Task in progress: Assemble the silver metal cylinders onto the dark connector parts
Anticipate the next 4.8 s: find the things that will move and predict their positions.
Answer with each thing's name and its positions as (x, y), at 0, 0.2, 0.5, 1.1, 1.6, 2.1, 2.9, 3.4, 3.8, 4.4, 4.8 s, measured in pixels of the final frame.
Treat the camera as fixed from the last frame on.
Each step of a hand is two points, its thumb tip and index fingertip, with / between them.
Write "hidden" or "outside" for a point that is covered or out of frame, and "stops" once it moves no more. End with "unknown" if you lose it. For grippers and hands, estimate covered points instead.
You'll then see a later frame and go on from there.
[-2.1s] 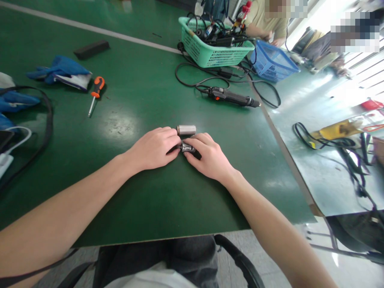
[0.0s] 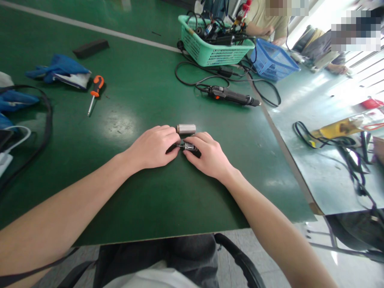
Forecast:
short silver and black cylinder with shaft: (189, 146) (189, 146) (190, 146) (190, 147) (189, 146) (189, 147) (244, 139) (267, 136) stops
long smooth silver cylinder: (187, 129) (187, 129) (187, 129) (187, 129) (187, 129) (187, 129) (187, 129) (187, 129) (187, 129) (187, 142) (189, 144)
right hand: (187, 151)/(183, 144) (187, 152)/(183, 143) (187, 151)/(183, 144) (187, 151)/(183, 143) (187, 151)/(183, 144) (187, 151)/(182, 143) (221, 144)/(209, 137) (267, 142)/(262, 133) (257, 132)/(261, 118) (180, 148)/(177, 139) (183, 150)/(180, 140)

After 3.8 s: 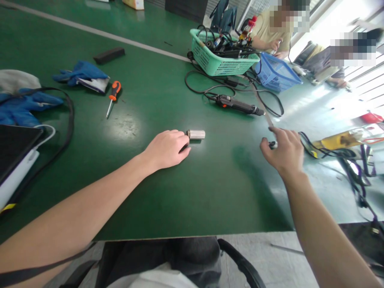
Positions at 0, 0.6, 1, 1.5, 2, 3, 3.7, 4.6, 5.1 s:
long smooth silver cylinder: (196, 134) (198, 146) (199, 148) (198, 149) (199, 148) stops
right hand: (264, 140)/(269, 127) (195, 151)/(192, 143) (196, 154)/(194, 144) (196, 154)/(195, 145) stops

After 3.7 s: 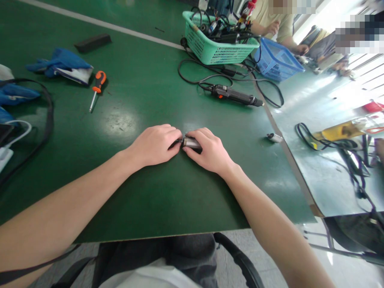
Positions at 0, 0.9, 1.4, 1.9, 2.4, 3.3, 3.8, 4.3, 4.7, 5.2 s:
short silver and black cylinder with shaft: (274, 138) (274, 138) (274, 138) (274, 138) (274, 138) (274, 138) hidden hidden hidden (173, 137)
long smooth silver cylinder: (192, 142) (193, 142) (193, 142) (193, 142) (192, 143) (253, 115) (269, 128) (252, 127) (227, 128) (181, 129)
left hand: (178, 143)/(178, 144) (177, 142)/(176, 143) (178, 143)/(177, 143) (178, 143)/(177, 144) (180, 144)/(179, 144) (181, 141)/(172, 142) (180, 139)/(172, 143) (175, 137)/(173, 140) (166, 130)/(170, 123) (166, 136)/(175, 125)
right hand: (187, 148)/(185, 140) (188, 148)/(187, 139) (188, 148)/(186, 139) (188, 148)/(186, 139) (188, 148)/(186, 139) (250, 117)/(247, 113) (261, 132)/(264, 126) (250, 128)/(247, 127) (175, 130)/(173, 130) (189, 135)/(185, 128)

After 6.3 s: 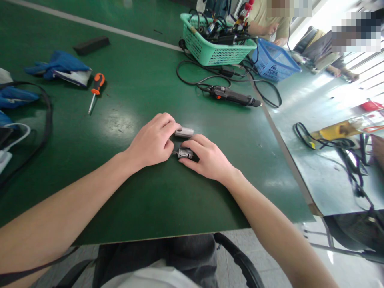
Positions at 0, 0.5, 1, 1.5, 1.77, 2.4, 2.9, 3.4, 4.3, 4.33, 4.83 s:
short silver and black cylinder with shaft: (185, 153) (190, 149) (189, 150) (189, 150) (190, 150) (190, 149) stops
left hand: (167, 138)/(179, 133) (179, 153)/(178, 150) (179, 151)/(177, 151) (179, 150)/(178, 149) (179, 149)/(177, 150) (179, 149)/(176, 148) (178, 147)/(176, 147) (178, 148)/(176, 148) (180, 149)/(178, 149) (180, 149)/(178, 149) (184, 152)/(176, 148)
right hand: (183, 159)/(183, 151) (188, 154)/(186, 149) (186, 154)/(184, 149) (187, 153)/(185, 150) (187, 153)/(185, 150) (188, 153)/(186, 148) (189, 152)/(186, 147) (189, 152)/(186, 147) stops

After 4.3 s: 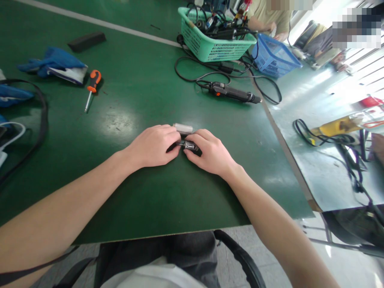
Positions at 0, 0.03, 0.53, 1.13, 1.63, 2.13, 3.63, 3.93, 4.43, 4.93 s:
short silver and black cylinder with shaft: (190, 145) (190, 145) (189, 142) (269, 133) stops
long smooth silver cylinder: (184, 128) (184, 128) (184, 128) (184, 128) (184, 128) (178, 132) (191, 143) stops
left hand: (179, 146)/(176, 147) (179, 146)/(177, 147) (182, 149)/(174, 145) (180, 146)/(173, 146) (169, 140)/(172, 139) (167, 137)/(170, 129) (177, 144)/(176, 144) stops
right hand: (188, 149)/(184, 144) (188, 150)/(184, 144) (190, 152)/(181, 149) (263, 134)/(257, 128) (258, 131)/(262, 115) (175, 137)/(171, 131) (186, 149)/(184, 140) stops

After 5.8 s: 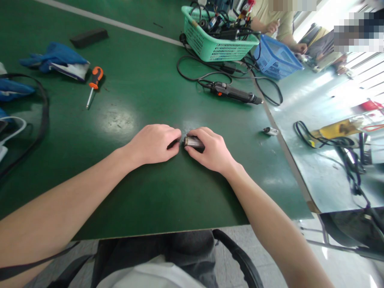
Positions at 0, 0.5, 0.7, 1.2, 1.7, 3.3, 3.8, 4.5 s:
short silver and black cylinder with shaft: (271, 131) (271, 131) (271, 131) (271, 131) (271, 131) hidden hidden (187, 135)
long smooth silver cylinder: (193, 142) (193, 142) (193, 141) (194, 141) (194, 141) (263, 127) (183, 125) (190, 127)
left hand: (177, 143)/(173, 145) (177, 143)/(173, 145) (177, 143)/(174, 144) (178, 143)/(175, 143) (179, 143)/(177, 143) (179, 142)/(173, 144) (165, 131)/(168, 129) (174, 136)/(179, 128)
right hand: (189, 148)/(187, 139) (189, 148)/(187, 139) (189, 147)/(187, 138) (189, 147)/(187, 139) (189, 148)/(187, 139) (265, 126)/(257, 124) (186, 129)/(180, 125) (190, 142)/(188, 133)

